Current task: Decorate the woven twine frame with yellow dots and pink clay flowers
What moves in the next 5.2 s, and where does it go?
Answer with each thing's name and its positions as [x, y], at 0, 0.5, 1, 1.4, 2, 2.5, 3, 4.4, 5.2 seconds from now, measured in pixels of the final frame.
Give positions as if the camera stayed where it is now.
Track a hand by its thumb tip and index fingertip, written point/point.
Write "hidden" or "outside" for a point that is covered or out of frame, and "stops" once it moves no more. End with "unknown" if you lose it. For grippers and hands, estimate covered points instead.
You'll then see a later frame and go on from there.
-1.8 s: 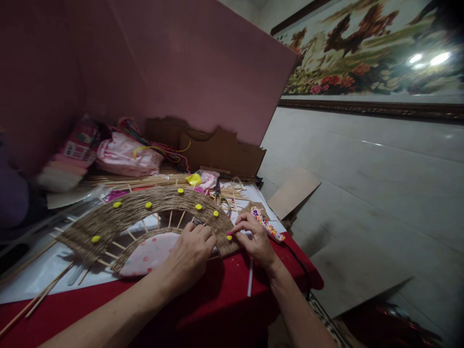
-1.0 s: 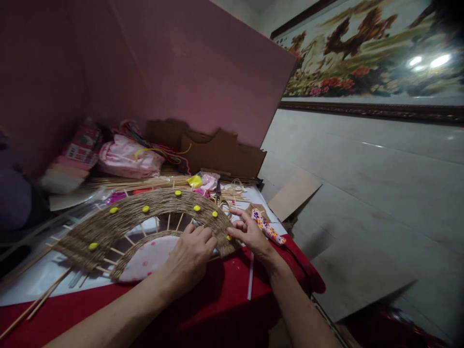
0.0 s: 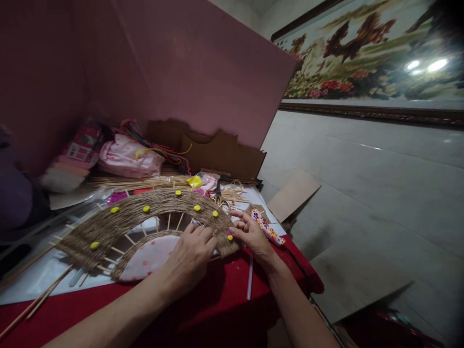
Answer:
pink clay lump: hidden hidden hidden hidden [214, 231] [216, 235] [217, 237] [230, 232] [216, 241]
left hand: [209, 244]/[213, 251] [210, 244]/[214, 250] [210, 244]/[214, 250] [210, 238]/[216, 241] [216, 230]/[217, 224] [218, 238]/[215, 235] [217, 239]/[215, 236] [212, 229]/[211, 225] [217, 233]/[208, 247]
right hand: [229, 228]/[230, 214] [230, 230]/[230, 214] [229, 232]/[229, 214] [233, 221]/[231, 211] [225, 235]/[220, 228] [223, 241]/[214, 240] [222, 242]/[216, 241] [229, 236]/[228, 239] [224, 240]/[219, 232]

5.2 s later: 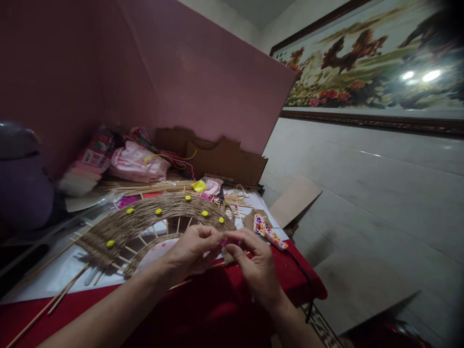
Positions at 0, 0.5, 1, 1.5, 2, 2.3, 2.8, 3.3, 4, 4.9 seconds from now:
pink clay lump: [223, 243] [227, 240] [226, 242] [228, 234] [229, 239] [233, 237] [235, 239] [229, 239] hidden [212, 238]
left hand: [224, 235]/[215, 248] [228, 238]/[223, 248] [229, 241]/[223, 249] [225, 234]/[221, 243] [228, 235]/[222, 245] [223, 237]/[221, 235] [230, 235]/[227, 237] [231, 241]/[230, 243] [226, 231]/[227, 233] [220, 223]/[221, 234]
right hand: [230, 242]/[226, 234] [231, 243]/[225, 243] [231, 245]/[224, 245] [239, 233]/[235, 235] [234, 236]/[235, 239] [241, 232]/[237, 233] [239, 233]/[238, 233] [231, 235]/[230, 236] [241, 234]/[238, 228] [246, 238]/[242, 234]

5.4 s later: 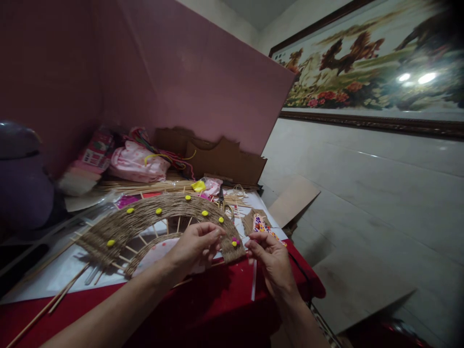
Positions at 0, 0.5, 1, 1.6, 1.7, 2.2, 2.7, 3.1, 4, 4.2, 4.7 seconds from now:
small pink clay petal: [246, 243] [250, 239] [247, 251] [240, 246] stops
left hand: [224, 231]/[223, 236] [221, 239]/[225, 242] [218, 240]/[222, 243] [218, 243]/[221, 246] stops
right hand: [252, 239]/[251, 239] [255, 239]/[249, 239] [247, 249]/[246, 249] [243, 248]/[241, 253] [242, 248]/[240, 252] [243, 248]/[239, 252] [241, 248]/[239, 251] [238, 248]/[237, 250] [242, 248]/[238, 250] [242, 250]/[239, 252] [244, 253]/[237, 248]

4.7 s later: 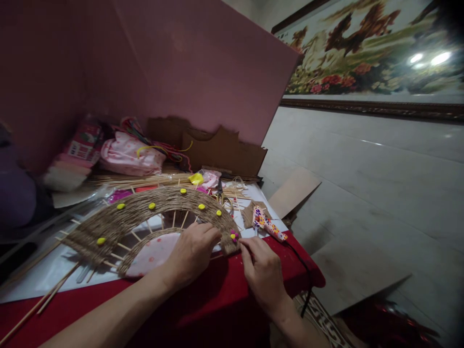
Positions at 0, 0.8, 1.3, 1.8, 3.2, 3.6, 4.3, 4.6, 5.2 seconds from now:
left hand: [214, 238]/[218, 243] [214, 238]/[218, 243] [215, 236]/[218, 241] [214, 233]/[219, 239] [214, 233]/[219, 237] [214, 233]/[219, 236] [217, 227]/[221, 224] [219, 225]/[227, 208] [225, 232]/[227, 235]
right hand: [242, 246]/[236, 242] [243, 250]/[234, 240] [246, 236]/[240, 226] [236, 229]/[236, 220] [237, 245]/[236, 220] [233, 232]/[233, 220] [237, 224]/[239, 216] [239, 229]/[234, 223] [229, 238]/[224, 239]

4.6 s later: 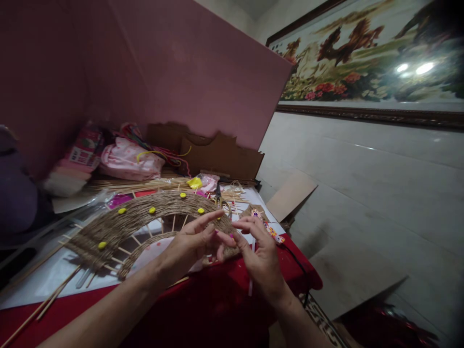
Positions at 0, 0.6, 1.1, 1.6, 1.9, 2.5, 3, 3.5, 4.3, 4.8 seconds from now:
pink clay lump: [230, 235] [222, 239] [223, 240] [222, 245] [220, 246] [222, 243] [224, 240] [224, 238] [226, 240] [228, 245]
left hand: [218, 229]/[225, 212] [224, 234]/[226, 238] [224, 238]/[221, 247] [224, 242]/[219, 240] [225, 243]/[217, 242] [222, 242]/[213, 227] [220, 223]/[218, 232] [229, 237]/[222, 242] [227, 240]/[224, 248] [229, 242]/[224, 248]
right hand: [237, 232]/[232, 226] [227, 241]/[222, 242] [228, 243]/[222, 247] [227, 245]/[223, 246] [225, 245]/[220, 247] [223, 245]/[214, 245] [227, 239]/[225, 240] [227, 245]/[224, 237] [229, 247]/[225, 243] [231, 247]/[226, 247]

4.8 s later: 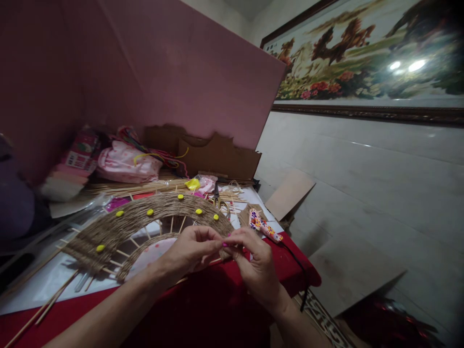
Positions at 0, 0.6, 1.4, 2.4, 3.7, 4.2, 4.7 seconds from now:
pink clay lump: [225, 245] [222, 249] [210, 234] [214, 232] [218, 242] [225, 241] hidden
left hand: [226, 241]/[222, 247] [224, 241]/[218, 247] [214, 236]/[218, 231] [219, 229]/[222, 228] [224, 241]/[221, 239] [228, 239]/[224, 244] [227, 242]/[225, 249]
right hand: [228, 247]/[224, 247] [227, 246]/[223, 247] [229, 239]/[230, 236] [232, 241]/[231, 239] [241, 237]/[241, 236] [240, 236]/[232, 240] [229, 246]/[226, 230]

